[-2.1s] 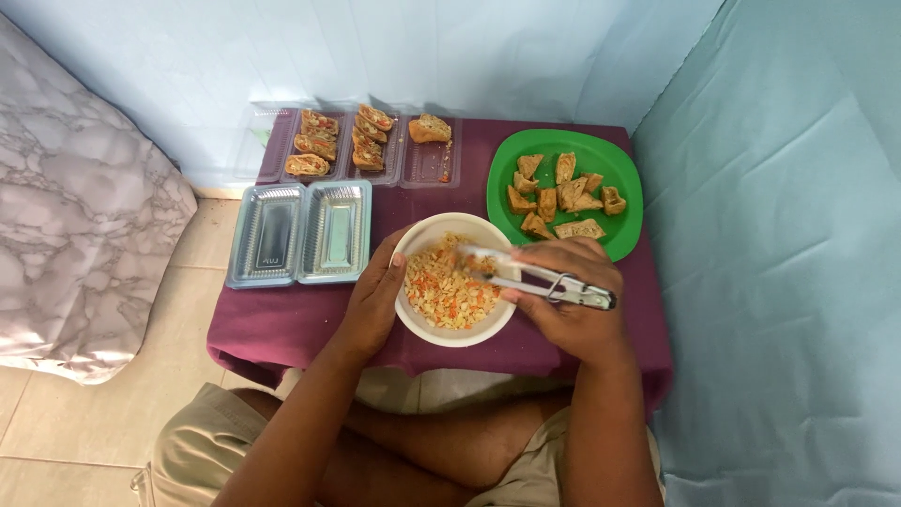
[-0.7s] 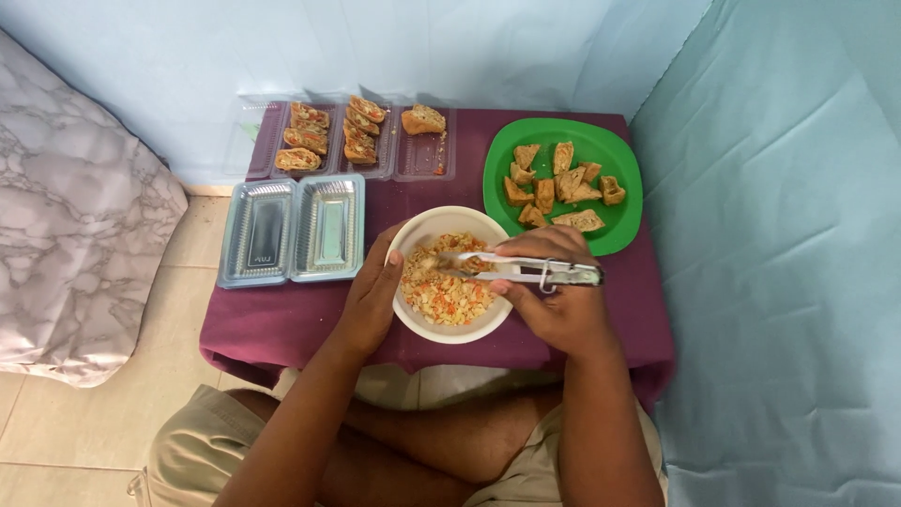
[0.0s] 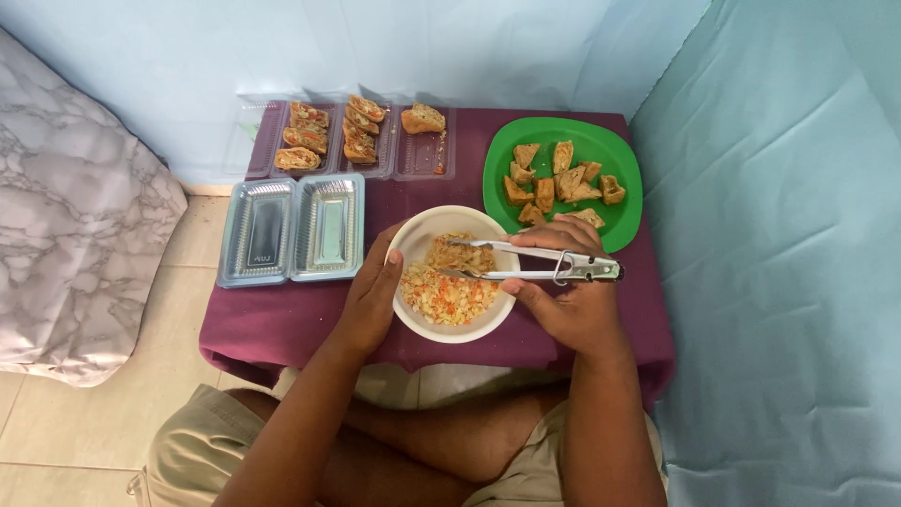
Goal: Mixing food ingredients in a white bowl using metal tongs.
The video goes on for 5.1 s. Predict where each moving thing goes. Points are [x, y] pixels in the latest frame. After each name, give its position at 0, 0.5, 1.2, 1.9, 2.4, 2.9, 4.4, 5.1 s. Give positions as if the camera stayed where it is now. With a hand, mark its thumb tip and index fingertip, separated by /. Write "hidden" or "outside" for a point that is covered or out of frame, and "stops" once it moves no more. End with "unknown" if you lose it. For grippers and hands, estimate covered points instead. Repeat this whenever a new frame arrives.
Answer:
metal tongs: [532, 263] [520, 272] [548, 288] [518, 280] [520, 292] [497, 286] [532, 282] [509, 285]
right hand: [495, 282]/[515, 246] [484, 287]/[496, 257] [506, 303]/[522, 260] [483, 288]/[494, 263] [492, 304]/[493, 278] [468, 299]/[474, 274] [499, 292]/[508, 275] [485, 293]/[490, 270]

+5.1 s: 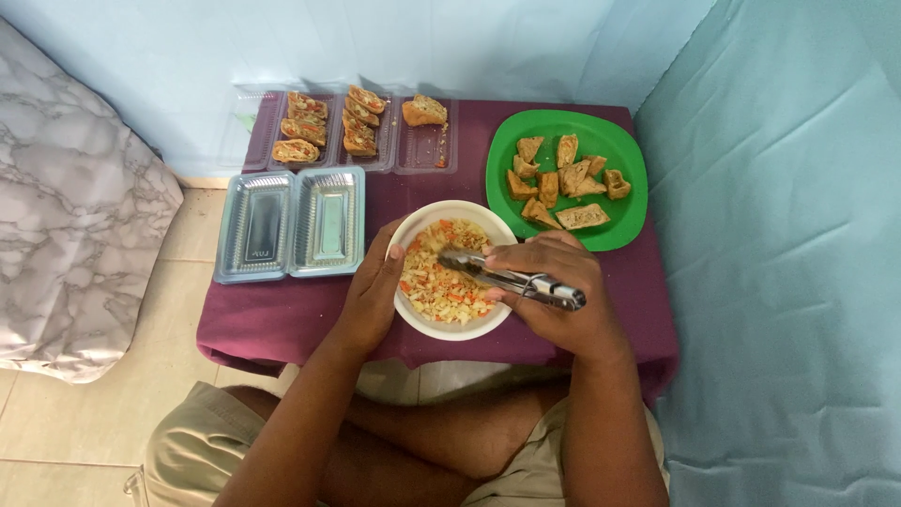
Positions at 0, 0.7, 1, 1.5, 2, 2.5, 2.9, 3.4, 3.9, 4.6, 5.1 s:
metal tongs: [512, 279] [513, 274] [554, 276] [523, 251] [539, 249] [502, 313] [456, 373] [517, 369] [578, 288] [532, 273] [545, 271]
white bowl of chopped vegetable mixture: [453, 270] [452, 270] [456, 270] [456, 266] [463, 268] [407, 333] [379, 367] [407, 352] [458, 271] [461, 247] [463, 257]
left hand: [393, 247]/[423, 217] [390, 247]/[419, 216] [391, 246]/[420, 216] [391, 243]/[412, 231] [382, 253]/[420, 245] [324, 341]/[339, 287] [298, 368]/[310, 307] [321, 347]/[345, 295] [390, 231]/[421, 230] [429, 265]/[423, 214] [417, 262]/[421, 212]
right hand: [488, 287]/[493, 264] [481, 288]/[491, 260] [516, 291]/[529, 263] [494, 269]/[503, 235] [506, 267]/[519, 231] [460, 345]/[476, 287] [426, 413]/[433, 360] [472, 397]/[487, 349] [528, 307]/[554, 266] [498, 279]/[514, 257] [508, 271]/[526, 253]

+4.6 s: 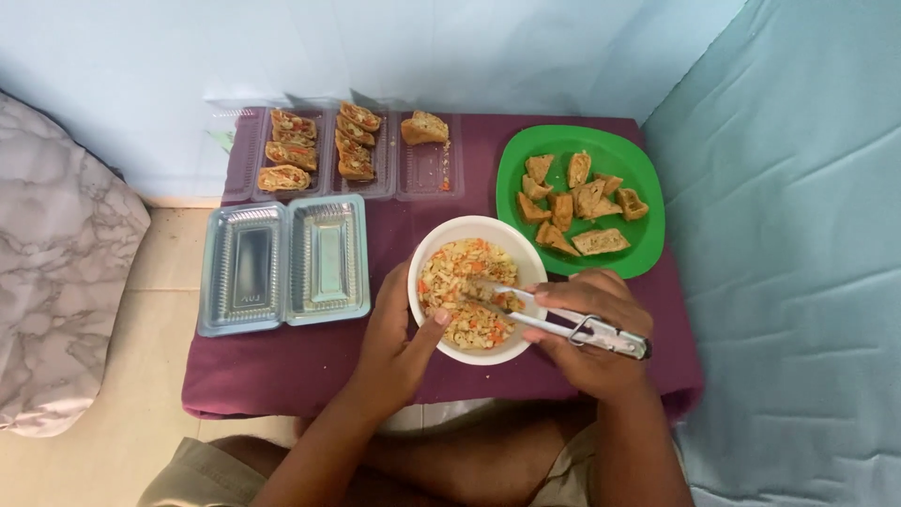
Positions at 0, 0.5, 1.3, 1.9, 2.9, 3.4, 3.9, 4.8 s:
metal tongs: [558, 318] [574, 319] [571, 317] [559, 324] [557, 343] [580, 345] [595, 309] [575, 328]
white bowl of chopped vegetable mixture: [477, 290] [481, 301] [483, 303] [483, 316] stops
left hand: [445, 313]/[433, 252] [432, 310]/[431, 251] [423, 306]/[435, 260] [423, 302]/[447, 268] stops
right hand: [520, 325]/[537, 301] [534, 319]/[551, 299] [533, 324]/[546, 306] [523, 335]/[539, 310] [521, 355]/[530, 337] [546, 363]/[552, 338] [564, 322]/[578, 300] [536, 348]/[546, 319]

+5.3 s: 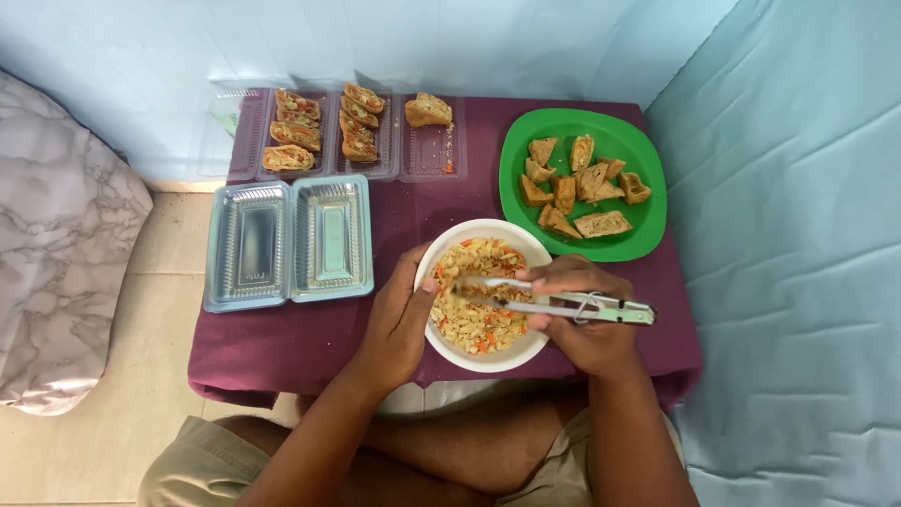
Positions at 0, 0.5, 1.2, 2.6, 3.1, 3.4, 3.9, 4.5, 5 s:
metal tongs: [555, 300] [586, 296] [574, 299] [590, 291] [585, 285] [582, 286] [599, 271] [590, 281] [593, 281]
left hand: [426, 280]/[450, 248] [429, 280]/[452, 248] [427, 280]/[452, 248] [429, 279]/[451, 247] [428, 279]/[452, 245] [424, 279]/[451, 249] [449, 295]/[447, 267] [449, 290]/[453, 295] [447, 291]/[451, 292]
right hand: [522, 318]/[536, 292] [555, 317]/[563, 290] [546, 320]/[556, 290] [567, 304]/[576, 283] [566, 300]/[572, 276] [565, 301]/[570, 280] [601, 280]/[607, 258] [586, 294]/[599, 273] [589, 294]/[600, 271]

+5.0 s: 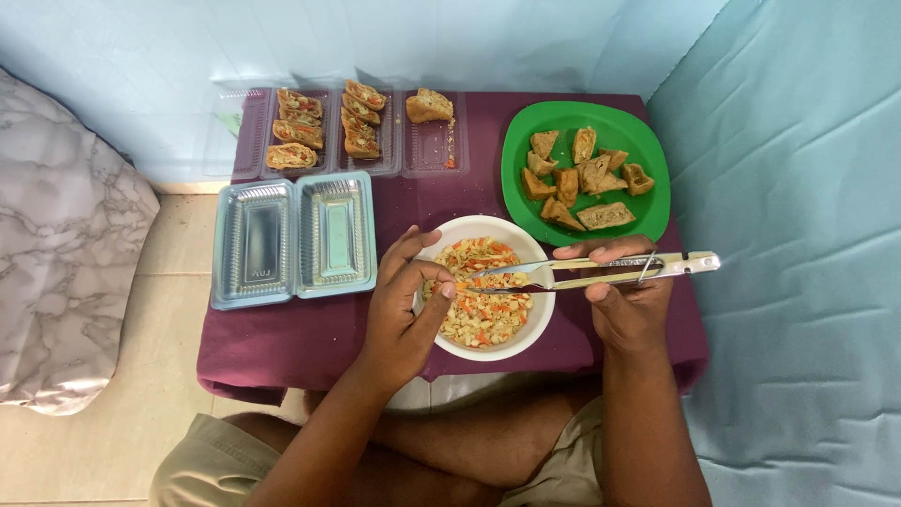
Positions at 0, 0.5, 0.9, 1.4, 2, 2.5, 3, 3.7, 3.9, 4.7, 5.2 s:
metal tongs: [594, 272] [589, 271] [589, 271] [586, 272] [583, 283] [578, 315] [581, 307] [585, 291] [585, 290] [584, 295] [582, 299]
left hand: [447, 285]/[451, 285] [448, 285]/[452, 286] [451, 287]/[453, 281] [447, 285]/[451, 288] [443, 281]/[446, 294] [440, 280]/[442, 302] [436, 277]/[442, 292] [445, 281]/[450, 277] [446, 283]/[451, 279] [448, 284]/[449, 289] [450, 287]/[448, 292]
right hand: [591, 285]/[602, 262] [586, 284]/[597, 264] [586, 283]/[597, 263] [582, 286]/[596, 267] [571, 298]/[588, 278] [548, 341]/[566, 321] [555, 328]/[574, 312] [576, 314]/[593, 289] [572, 310]/[591, 286] [569, 318]/[586, 297] [562, 322]/[581, 302]

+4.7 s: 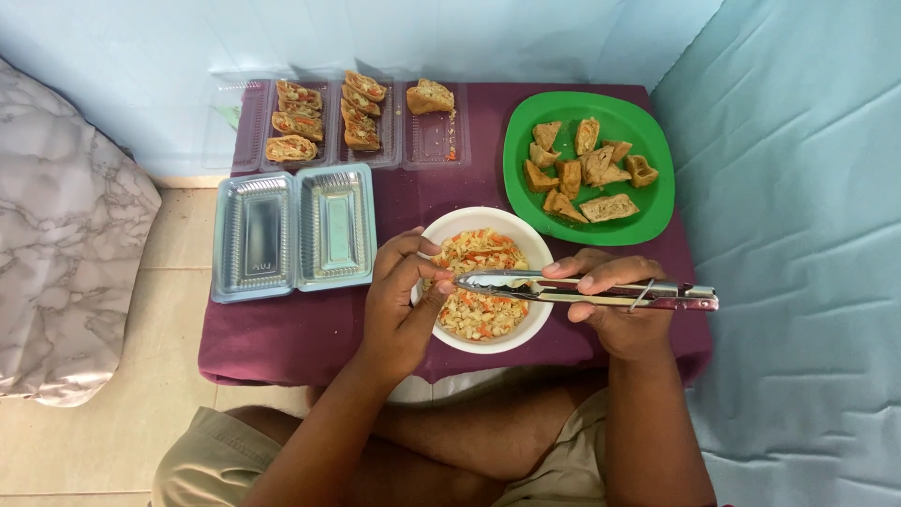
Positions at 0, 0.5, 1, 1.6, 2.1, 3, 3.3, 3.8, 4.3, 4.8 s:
metal tongs: [586, 289] [584, 292] [583, 290] [582, 287] [595, 271] [601, 293] [592, 279] [577, 283] [549, 288] [572, 289]
left hand: [449, 277]/[450, 282] [450, 280]/[449, 286] [449, 281]/[450, 286] [447, 278]/[449, 283] [447, 276]/[449, 271] [440, 276]/[429, 235] [438, 276]/[431, 232] [437, 276]/[432, 232] [426, 274]/[426, 227] [426, 278]/[425, 226]
right hand: [570, 312]/[587, 291] [564, 316]/[583, 296] [562, 313]/[580, 293] [565, 309]/[581, 289] [582, 293]/[606, 266] [563, 312]/[577, 287] [542, 286]/[565, 265] [533, 288]/[557, 277] [509, 301]/[527, 284] [531, 303]/[553, 285]

